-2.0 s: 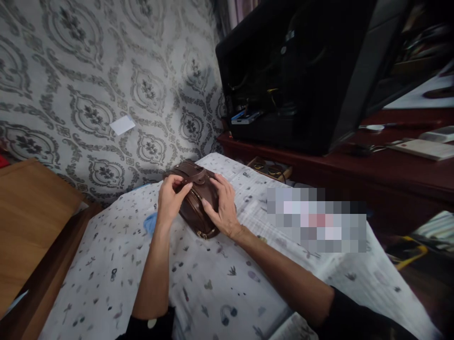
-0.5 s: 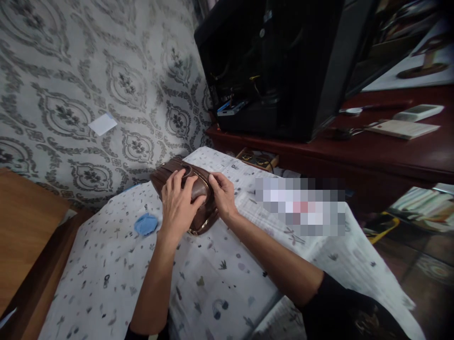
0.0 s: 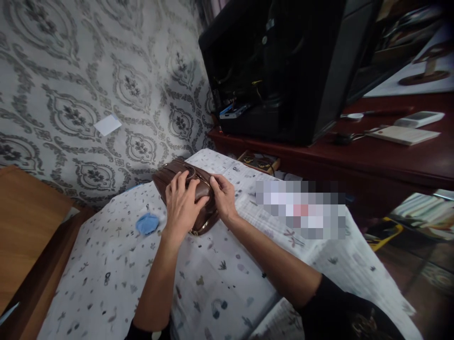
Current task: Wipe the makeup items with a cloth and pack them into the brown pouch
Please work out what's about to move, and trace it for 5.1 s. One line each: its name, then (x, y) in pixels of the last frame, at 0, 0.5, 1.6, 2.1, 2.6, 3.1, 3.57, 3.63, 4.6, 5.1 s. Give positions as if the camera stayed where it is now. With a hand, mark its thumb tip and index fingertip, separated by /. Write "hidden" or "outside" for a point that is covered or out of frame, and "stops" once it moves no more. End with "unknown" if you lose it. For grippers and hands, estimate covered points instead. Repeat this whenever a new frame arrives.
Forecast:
left hand: (202, 195)/(199, 182) (202, 195)/(199, 181) (201, 193)/(200, 176) (200, 193)/(199, 176) (201, 194)/(199, 177) (176, 183)/(174, 172) (187, 175)/(178, 163) (191, 175)/(183, 162) (173, 154)/(178, 164) (176, 169)/(171, 168)
right hand: (211, 177)/(206, 179) (208, 179)/(206, 176) (210, 177)/(206, 178) (208, 184)/(214, 174) (205, 201)/(208, 195) stops

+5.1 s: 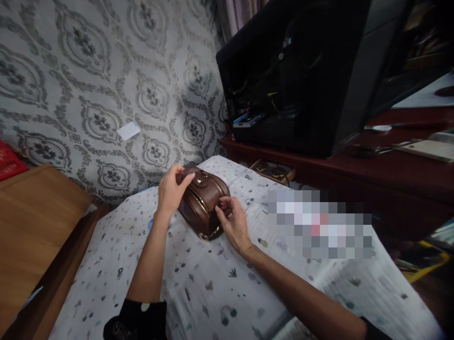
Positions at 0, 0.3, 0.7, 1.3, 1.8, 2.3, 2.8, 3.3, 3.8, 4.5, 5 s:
left hand: (191, 174)/(186, 173) (183, 177)/(180, 188) (186, 183)/(180, 193) (208, 175)/(207, 173) (203, 170)/(202, 173) (210, 172)/(209, 177) (210, 172)/(209, 178) (208, 178)/(208, 174) (187, 188)/(190, 188) (206, 185)/(205, 174) (213, 175)/(212, 180)
right hand: (218, 207)/(219, 201) (217, 207)/(219, 200) (217, 207)/(219, 200) (217, 207)/(219, 200) (218, 207)/(219, 192) (217, 207)/(214, 190) (217, 207)/(213, 187) (217, 208)/(214, 187) (210, 207)/(216, 190) stops

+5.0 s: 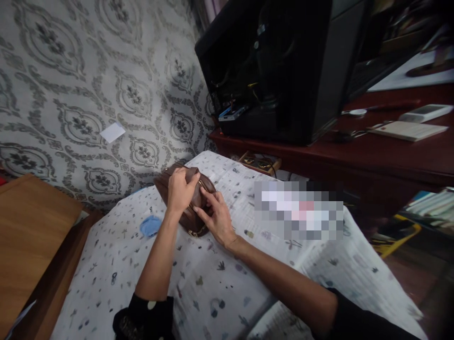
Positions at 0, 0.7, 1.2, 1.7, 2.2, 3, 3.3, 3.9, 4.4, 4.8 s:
left hand: (196, 173)/(196, 178) (176, 191)/(177, 191) (180, 195)/(183, 197) (201, 185)/(203, 180) (204, 181)/(202, 188) (182, 198)/(184, 197) (183, 203)/(189, 199) (194, 220)/(195, 217) (191, 227)/(197, 209) (192, 225)/(196, 208)
right hand: (195, 206)/(198, 188) (195, 205)/(200, 188) (195, 205)/(200, 189) (203, 205)/(204, 196) (202, 205)/(202, 198) (201, 205)/(201, 189) (201, 205)/(203, 190) (200, 204)/(202, 187) (201, 204)/(203, 187) (203, 207)/(201, 202)

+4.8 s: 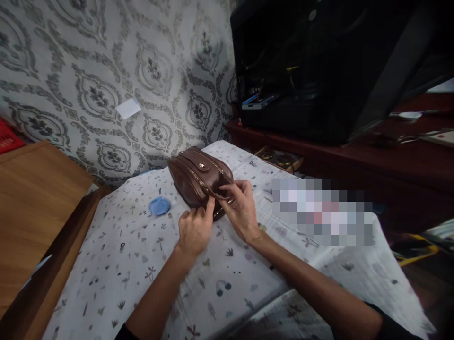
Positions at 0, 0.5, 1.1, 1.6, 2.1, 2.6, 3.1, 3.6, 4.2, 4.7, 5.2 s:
left hand: (204, 210)/(211, 195) (205, 210)/(211, 196) (205, 212)/(212, 196) (206, 213)/(212, 198) (207, 215)/(214, 202) (208, 215)/(213, 202) (204, 213)/(213, 197) (209, 208)/(213, 202) (228, 193)/(236, 189) (227, 194)/(235, 188) (213, 185)/(218, 178)
right hand: (219, 194)/(218, 189) (223, 198)/(225, 202) (224, 199)/(223, 199) (222, 200)/(210, 191) (208, 197)/(201, 194) (210, 198)/(203, 194) (221, 189)/(233, 176) (219, 188)/(227, 180) stops

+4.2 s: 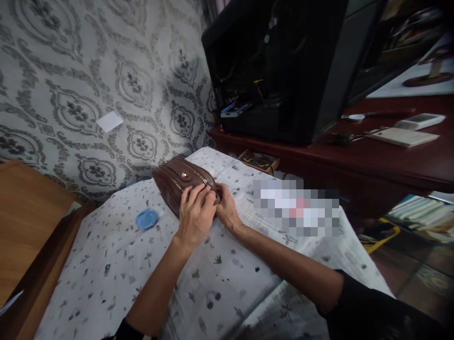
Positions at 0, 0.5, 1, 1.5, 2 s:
left hand: (211, 200)/(217, 195) (210, 200)/(217, 194) (194, 193)/(199, 186) (186, 195)/(188, 193) (186, 202)/(191, 198)

